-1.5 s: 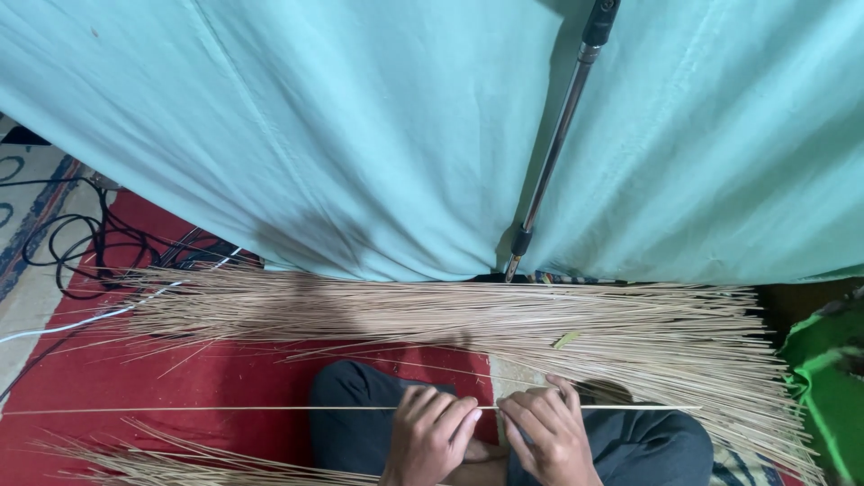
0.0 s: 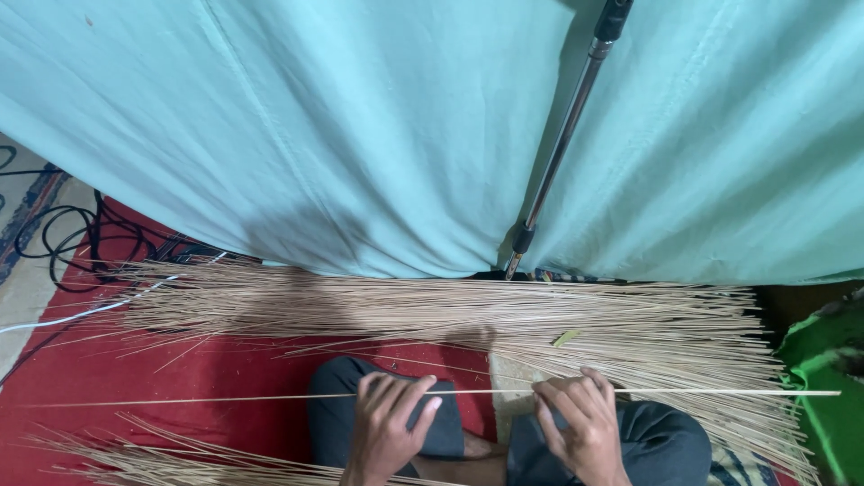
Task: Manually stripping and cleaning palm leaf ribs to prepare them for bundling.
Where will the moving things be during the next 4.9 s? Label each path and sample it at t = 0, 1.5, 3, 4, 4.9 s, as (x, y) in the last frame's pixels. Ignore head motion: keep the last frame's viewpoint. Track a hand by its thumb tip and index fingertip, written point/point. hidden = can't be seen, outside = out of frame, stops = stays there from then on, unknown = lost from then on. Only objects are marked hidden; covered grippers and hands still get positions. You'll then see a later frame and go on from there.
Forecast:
single thin palm leaf rib: (427, 393) (510, 390) (573, 413) (542, 409) (493, 405)
left hand: (436, 399)/(433, 378) (410, 398)/(413, 390) (415, 409)/(418, 401) (347, 406)/(338, 392) (418, 413)/(417, 402)
right hand: (539, 403)/(537, 385) (542, 403)/(538, 382) (466, 421)/(460, 404) (480, 416)/(475, 403) (497, 413)/(492, 402)

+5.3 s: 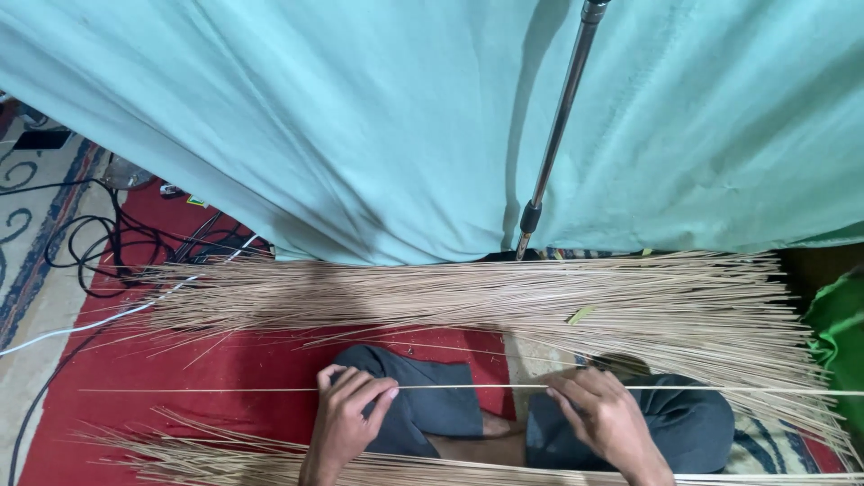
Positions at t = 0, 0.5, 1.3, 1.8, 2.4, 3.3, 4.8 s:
single thin palm leaf rib: (475, 386) (446, 385) (400, 392) (436, 400) (461, 454) hidden hidden
left hand: (396, 391)/(397, 390) (392, 395)/(390, 386) (436, 396)/(436, 394) (381, 406)/(383, 400) (369, 454)/(370, 451) (371, 462)/(376, 449) (438, 333)/(440, 326)
right hand: (555, 396)/(549, 379) (603, 400)/(599, 385) (567, 405)/(564, 391) (636, 427)/(635, 416) (666, 480)/(661, 468) (671, 476)/(657, 468) (521, 327)/(517, 324)

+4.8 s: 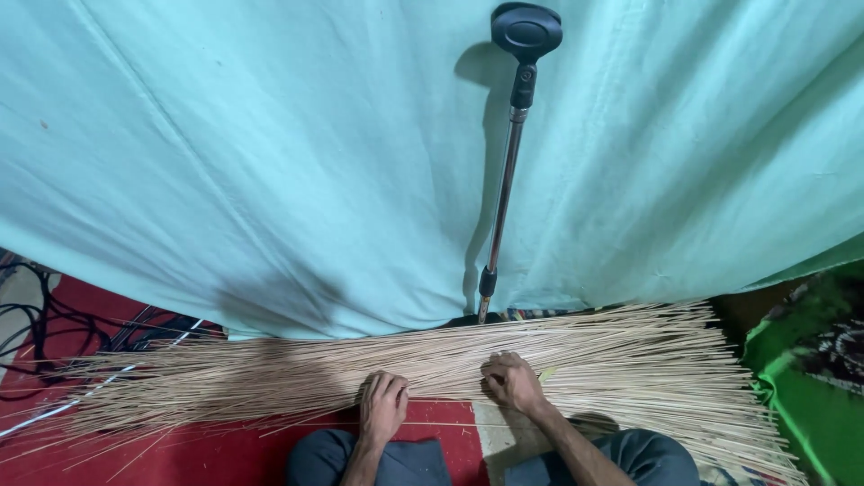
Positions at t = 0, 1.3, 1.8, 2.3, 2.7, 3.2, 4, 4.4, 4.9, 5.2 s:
single thin palm leaf rib: hidden (547, 454) (534, 435) (539, 456) (538, 456) (539, 461) (511, 478) (478, 468) (454, 454) (453, 459)
left hand: (404, 392)/(406, 384) (292, 457)/(294, 433) (292, 459)/(296, 446) (307, 458)/(311, 446) (325, 462)/(331, 446) (367, 459)/(374, 448) (435, 481)/(437, 468) (385, 473)/(388, 462) (409, 470)/(406, 451) (450, 463)/(451, 447)
right hand: (488, 378)/(484, 375) (532, 479)/(519, 453) (556, 456)/(549, 432) (521, 468)/(516, 451) (516, 470)/(511, 450) (502, 473)/(499, 452) outside/(446, 473) outside/(465, 461) (486, 469)/(480, 451) (474, 472)/(470, 455)

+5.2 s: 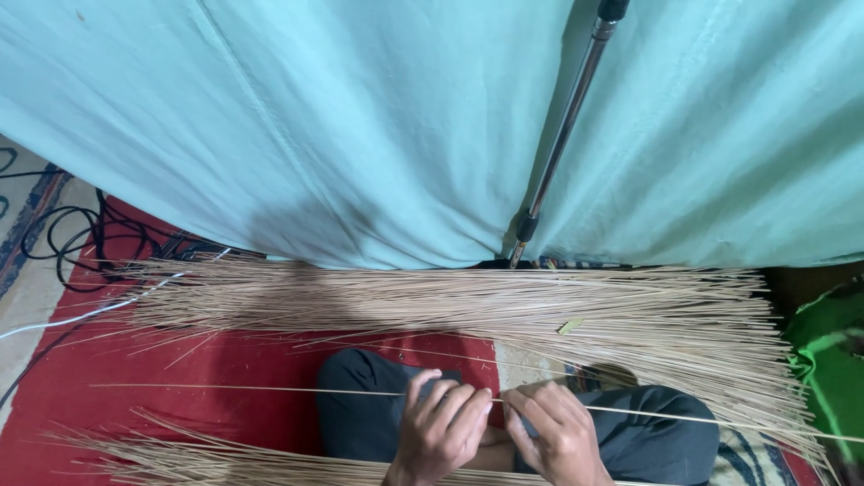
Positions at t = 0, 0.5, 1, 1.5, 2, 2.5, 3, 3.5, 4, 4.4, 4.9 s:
single thin palm leaf rib: (489, 400) (469, 386) (430, 398) (411, 394) (392, 390) (380, 394) (363, 392) (348, 396) (327, 395) (314, 405) (304, 403)
left hand: (485, 403)/(488, 388) (404, 386)/(405, 379) (500, 404)/(499, 391) (462, 394)/(464, 390) (472, 396)/(472, 380) (488, 399)/(488, 388) (479, 398)/(478, 382) (487, 399)/(486, 388) (490, 401)/(487, 381) (492, 400)/(488, 391) (495, 404)/(491, 383)
right hand: (508, 414)/(506, 398) (547, 400)/(546, 384) (516, 412)/(511, 400) (531, 406)/(528, 390) (528, 405)/(525, 389) (519, 410)/(516, 396) (525, 406)/(522, 391) (517, 411)/(514, 393) (524, 406)/(519, 389) (516, 412)/(512, 393) (528, 407)/(522, 389)

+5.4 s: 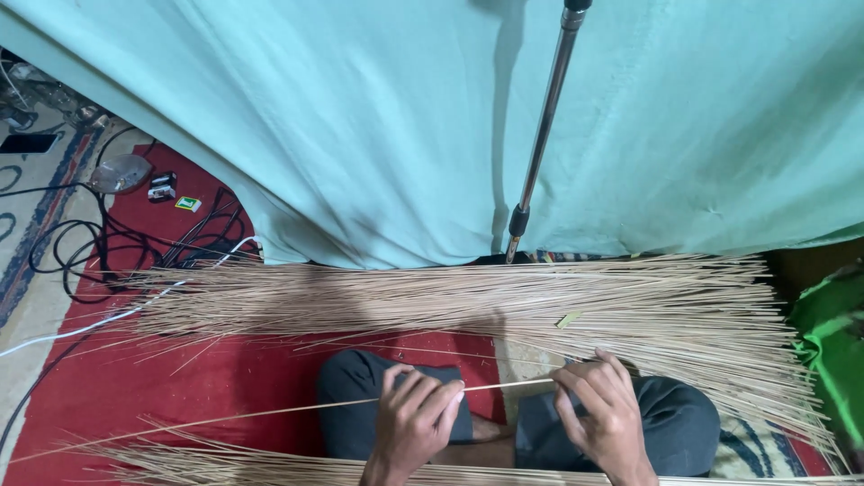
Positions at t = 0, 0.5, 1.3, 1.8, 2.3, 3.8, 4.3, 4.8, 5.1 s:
single thin palm leaf rib: (304, 408) (337, 393) (374, 390) (400, 389) (449, 400) hidden hidden hidden hidden
small bundle of palm leaf ribs: (443, 477) (443, 477) (443, 477) (443, 477) (443, 477) hidden (457, 468) (474, 420) (472, 411)
left hand: (456, 391)/(460, 385) (482, 391)/(484, 379) (475, 396)/(475, 388) (444, 392)/(446, 387) (459, 403)/(460, 395) unknown
right hand: (558, 391)/(554, 375) (523, 399)/(520, 384) (523, 408)/(517, 392) (551, 399)/(551, 384) (544, 414)/(542, 401) unknown

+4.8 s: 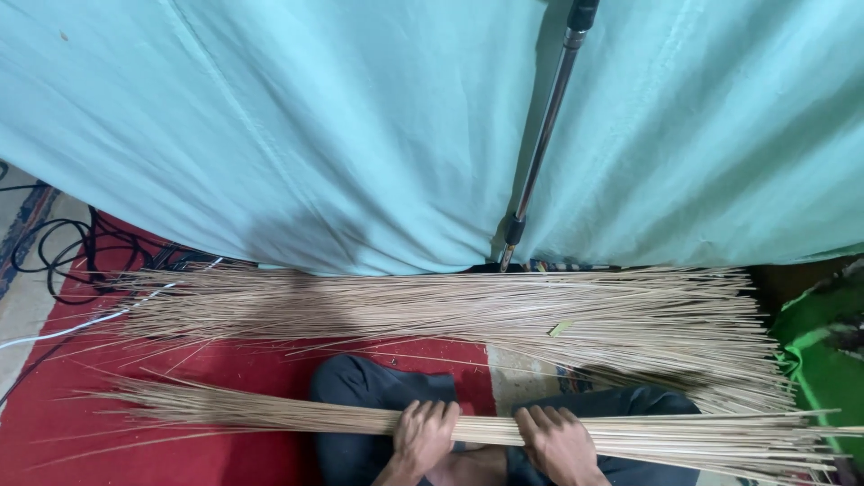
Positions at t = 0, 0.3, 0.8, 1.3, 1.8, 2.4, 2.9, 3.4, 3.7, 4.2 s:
small bundle of palm leaf ribs: (466, 428) (464, 419) (449, 405) (404, 408) (390, 387) (358, 392) (355, 381) (349, 384) (346, 380) (314, 398)
left hand: (446, 413)/(447, 415) (440, 420)/(442, 413) (449, 399)/(449, 392) (469, 401)/(471, 388) (446, 381)/(447, 373) (427, 366)/(427, 367) (432, 373)/(437, 349) (467, 375)/(458, 349) (433, 355)/(434, 366) (410, 364)/(403, 374)
right hand: (526, 434)/(525, 418) (526, 420)/(526, 410) (524, 401)/(522, 383) (508, 398)/(502, 382) (539, 383)/(532, 360) (537, 367)/(531, 345) (533, 374)/(526, 345) (514, 377)/(506, 359) (491, 386)/(488, 342) (667, 313)/(646, 289)

